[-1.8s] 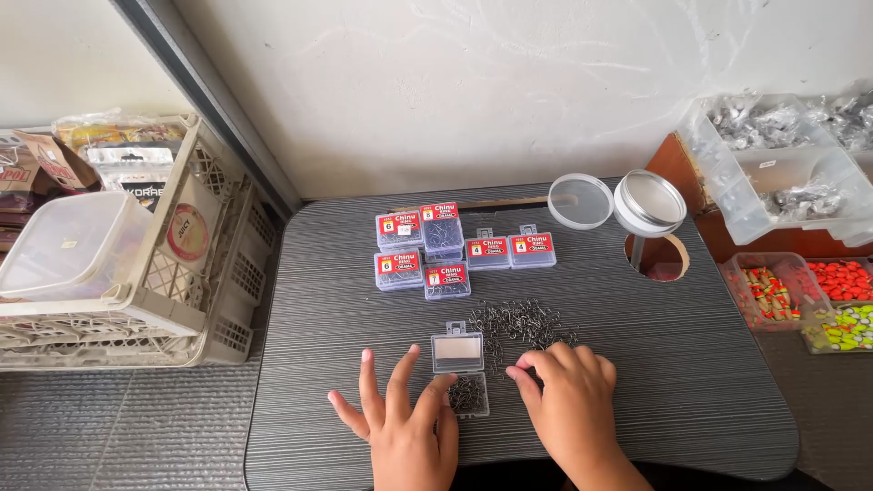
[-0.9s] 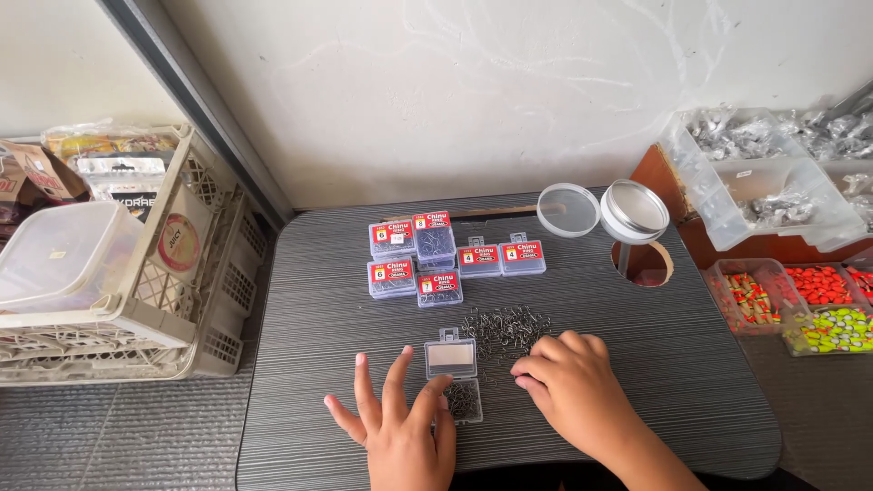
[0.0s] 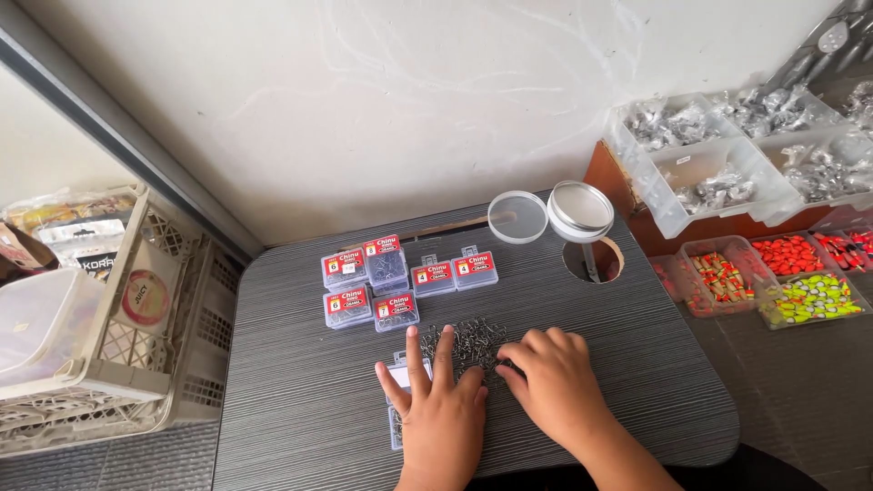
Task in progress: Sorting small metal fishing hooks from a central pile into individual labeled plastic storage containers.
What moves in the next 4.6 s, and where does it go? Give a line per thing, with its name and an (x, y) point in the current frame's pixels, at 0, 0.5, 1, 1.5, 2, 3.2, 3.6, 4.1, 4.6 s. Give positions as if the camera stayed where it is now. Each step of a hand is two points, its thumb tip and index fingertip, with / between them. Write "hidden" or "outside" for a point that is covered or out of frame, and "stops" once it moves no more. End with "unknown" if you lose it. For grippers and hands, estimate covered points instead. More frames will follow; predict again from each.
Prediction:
left hand: (480, 392)/(475, 390) (492, 383)/(489, 363) (494, 364)/(493, 364) (493, 358)/(490, 360) (407, 389)/(410, 389) (389, 415)/(392, 411) (385, 419)/(399, 413) (377, 415)/(390, 398) (367, 403)/(375, 392)
right hand: (499, 370)/(503, 358) (503, 365)/(507, 367) (506, 364)/(503, 359) (510, 370)/(505, 345) (451, 414)/(443, 394) (465, 392)/(463, 387) (488, 379)/(486, 377) (449, 403)/(453, 394) (465, 400)/(474, 403)

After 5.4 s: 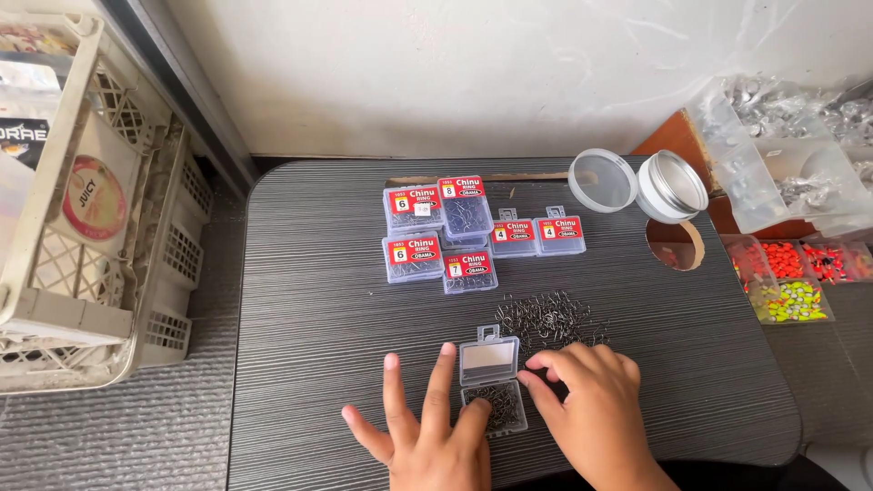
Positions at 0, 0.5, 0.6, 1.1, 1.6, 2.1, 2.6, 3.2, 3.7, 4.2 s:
clear plastic hook box with red size 4 label: (491, 389) (491, 389) (491, 389) (491, 389) (505, 398) (509, 420) (497, 420) (498, 450) (509, 449) (415, 341)
left hand: (474, 403)/(482, 415) (470, 405)/(487, 403) (469, 404)/(487, 400) (458, 420)/(468, 376) (497, 413)/(473, 360) (511, 445)/(506, 395) (501, 439)/(493, 383) (512, 443)/(496, 371) (527, 441)/(524, 383) (409, 333)/(387, 339)
right hand: (523, 377)/(533, 369) (551, 379)/(554, 377) (542, 392)/(546, 394) (534, 369)/(518, 342) (525, 389)/(532, 330) (555, 456)/(541, 445) (507, 448)/(502, 411) (526, 474)/(498, 439) (532, 472)/(495, 423) (575, 260)/(572, 216)

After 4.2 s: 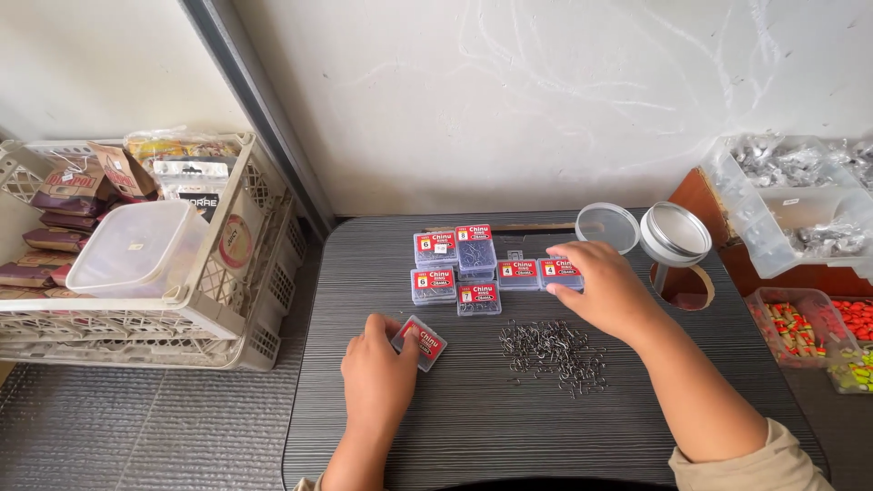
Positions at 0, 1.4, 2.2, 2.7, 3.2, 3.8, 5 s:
clear plastic hook box with red size 4 label: (419, 342) (437, 322) stops
clear plastic hook box with red size 4 label: (518, 273) (531, 315) (490, 412) (489, 420) (464, 413) (472, 412) (475, 415)
left hand: (413, 334)/(398, 339) (458, 355)/(411, 307) (506, 439)/(481, 375) (495, 454)/(488, 403) (452, 449)/(455, 394) (456, 441)/(468, 375) (454, 440)/(472, 377)
right hand: (552, 288)/(549, 253) (536, 340)/(535, 270) (500, 444)/(515, 386) (504, 445)/(501, 409) (535, 378)/(539, 345) (544, 383)/(519, 355) (547, 380)/(528, 365)

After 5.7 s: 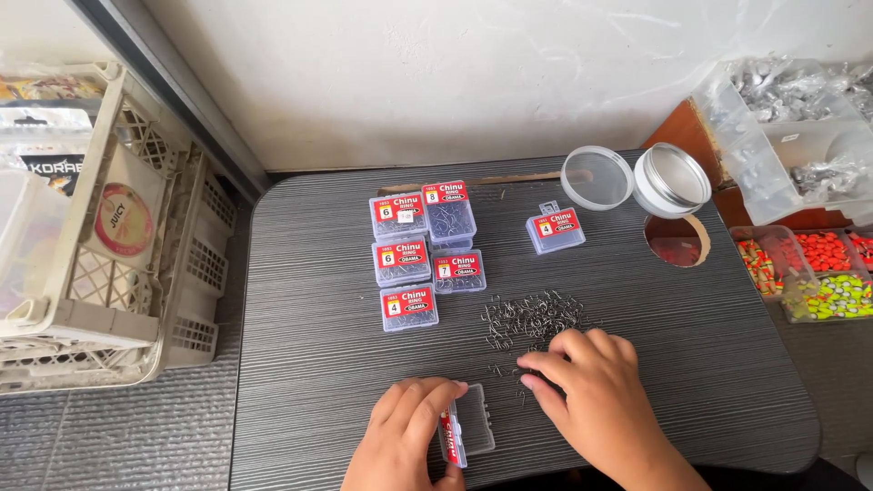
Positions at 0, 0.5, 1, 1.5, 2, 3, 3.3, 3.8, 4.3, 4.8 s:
clear plastic hook box with red size 4 label: (465, 424) (464, 422) (464, 423) (464, 422) (465, 422) (450, 414) (447, 413) (449, 385) (445, 371) (440, 374)
left hand: (445, 462)/(463, 386) (451, 463)/(458, 384) (458, 456)/(448, 392) (459, 455)/(446, 393) (460, 456)/(447, 384) (448, 434)/(431, 365) (447, 425)/(428, 360) (417, 396)/(395, 354) (453, 413)/(434, 396) (451, 417)/(423, 418)
right hand: (525, 382)/(524, 364) (526, 391)/(528, 373) (534, 385)/(532, 386) (507, 378)/(506, 364) (508, 373)/(512, 367) (494, 402)/(492, 398) (475, 429)/(479, 422) (499, 401)/(495, 382) (478, 410)/(476, 404) (504, 362)/(504, 362)

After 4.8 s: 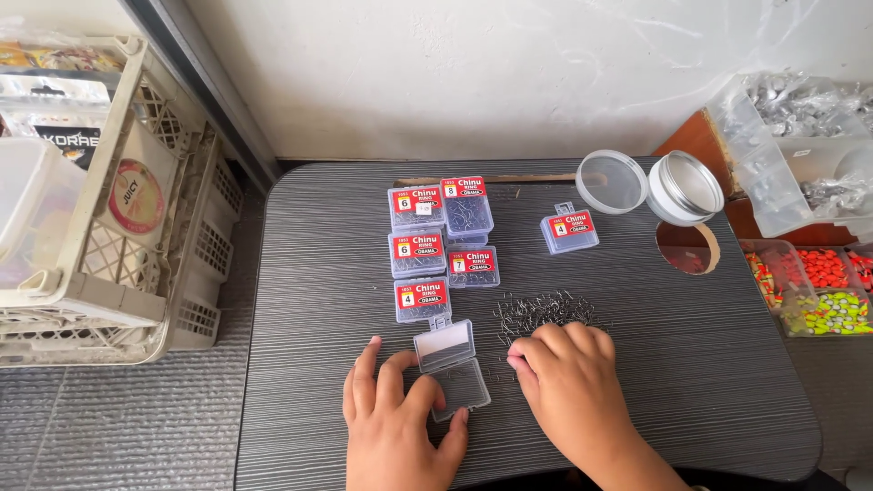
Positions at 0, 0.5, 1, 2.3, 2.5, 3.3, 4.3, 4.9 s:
left hand: (462, 412)/(435, 411) (464, 411)/(435, 377) (461, 411)/(432, 379) (474, 421)/(445, 388) (476, 421)/(447, 387) (474, 417)/(461, 396) (460, 405)/(458, 403) (436, 399)/(452, 387)
right hand: (516, 360)/(516, 360) (500, 371)/(502, 367) (490, 368)/(497, 374) (546, 376)/(548, 378) (566, 368)/(558, 368) (488, 396)/(489, 400) (557, 403)/(556, 406) (533, 411)/(542, 411)

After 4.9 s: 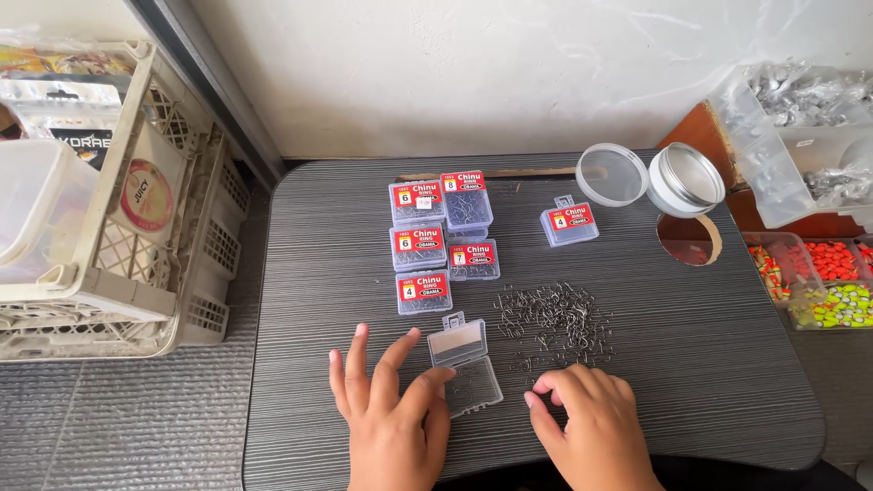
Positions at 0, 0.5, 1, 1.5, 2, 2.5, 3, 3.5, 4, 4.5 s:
right hand: (532, 400)/(540, 400) (525, 396)/(526, 402) (524, 368)/(525, 357) (531, 362)/(530, 364) (504, 375)/(500, 366) (517, 366)/(518, 354) (533, 364)/(531, 363) (537, 346)/(530, 335) (523, 361)/(528, 357) (525, 369)/(533, 374)

